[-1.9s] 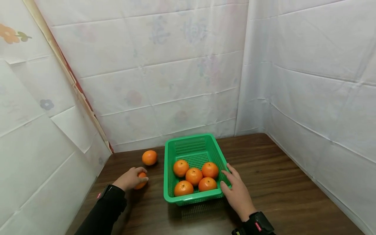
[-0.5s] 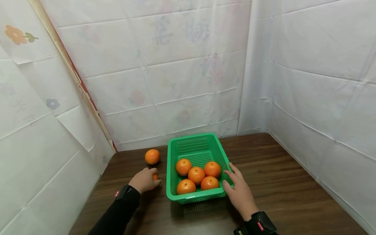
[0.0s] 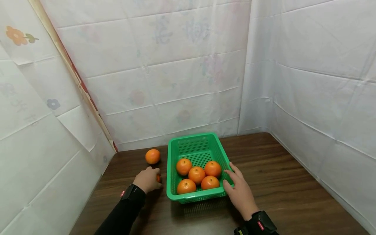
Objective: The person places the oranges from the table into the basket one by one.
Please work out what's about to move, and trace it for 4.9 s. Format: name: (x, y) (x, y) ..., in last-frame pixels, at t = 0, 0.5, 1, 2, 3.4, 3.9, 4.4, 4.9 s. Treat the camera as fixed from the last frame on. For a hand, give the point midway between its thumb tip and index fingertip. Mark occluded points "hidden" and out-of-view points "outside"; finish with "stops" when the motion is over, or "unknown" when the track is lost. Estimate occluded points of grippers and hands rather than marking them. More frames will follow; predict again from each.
orange: (154, 179) (154, 179) (156, 182) (154, 176) (174, 147) (181, 143) (189, 147) (195, 145)
left hand: (155, 183) (154, 182) (158, 187) (155, 179) (177, 146) (184, 144) (191, 150) (199, 148)

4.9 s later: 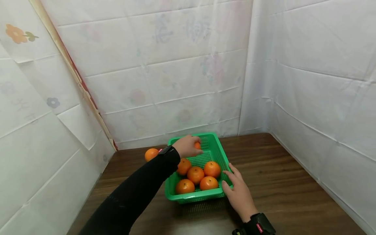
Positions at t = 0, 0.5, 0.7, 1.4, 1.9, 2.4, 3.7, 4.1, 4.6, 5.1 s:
orange: (194, 146) (201, 150) (202, 153) (201, 157) (199, 160) stops
left hand: (198, 149) (204, 153) (204, 156) (200, 160) (198, 161) (198, 161) (185, 154) (180, 156) (173, 159) (166, 156)

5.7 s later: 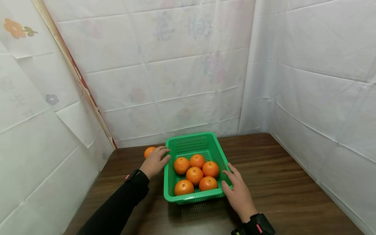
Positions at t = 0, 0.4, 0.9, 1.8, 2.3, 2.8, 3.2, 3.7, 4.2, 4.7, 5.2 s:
orange: (151, 154) (152, 153) (153, 153) (157, 155) (160, 158) hidden hidden hidden hidden hidden hidden
left hand: (164, 154) (152, 150) (150, 153) (156, 155) (159, 159) (162, 168) (162, 171) (162, 171) (162, 172) (163, 178) (164, 185)

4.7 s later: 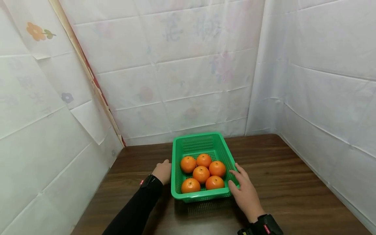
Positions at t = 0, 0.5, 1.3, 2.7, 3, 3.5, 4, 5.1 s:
orange: hidden hidden (168, 198) (164, 175) (166, 171) (173, 167) (176, 163) (200, 152)
left hand: (170, 176) (171, 182) (171, 204) (166, 179) (168, 175) (175, 170) (178, 165) (202, 155)

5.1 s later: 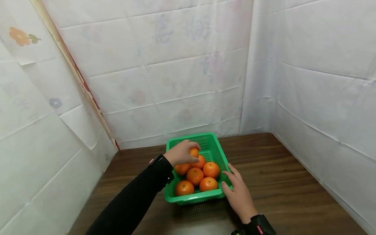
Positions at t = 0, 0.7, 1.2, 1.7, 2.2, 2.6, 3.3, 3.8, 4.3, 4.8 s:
orange: (193, 153) (200, 151) (203, 148) (207, 147) (210, 149) (208, 150) (206, 151) (205, 151) (202, 151) (202, 151)
left hand: (195, 156) (202, 153) (204, 149) (206, 147) (208, 148) (205, 149) (203, 152) (201, 153) (196, 159) (190, 166)

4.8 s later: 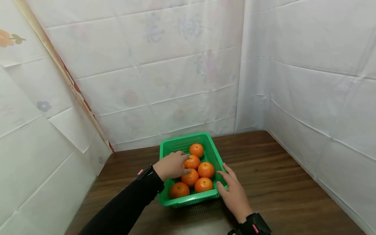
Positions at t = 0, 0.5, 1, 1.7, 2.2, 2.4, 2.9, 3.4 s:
left hand: (185, 167) (174, 183) (170, 187) (170, 186) stops

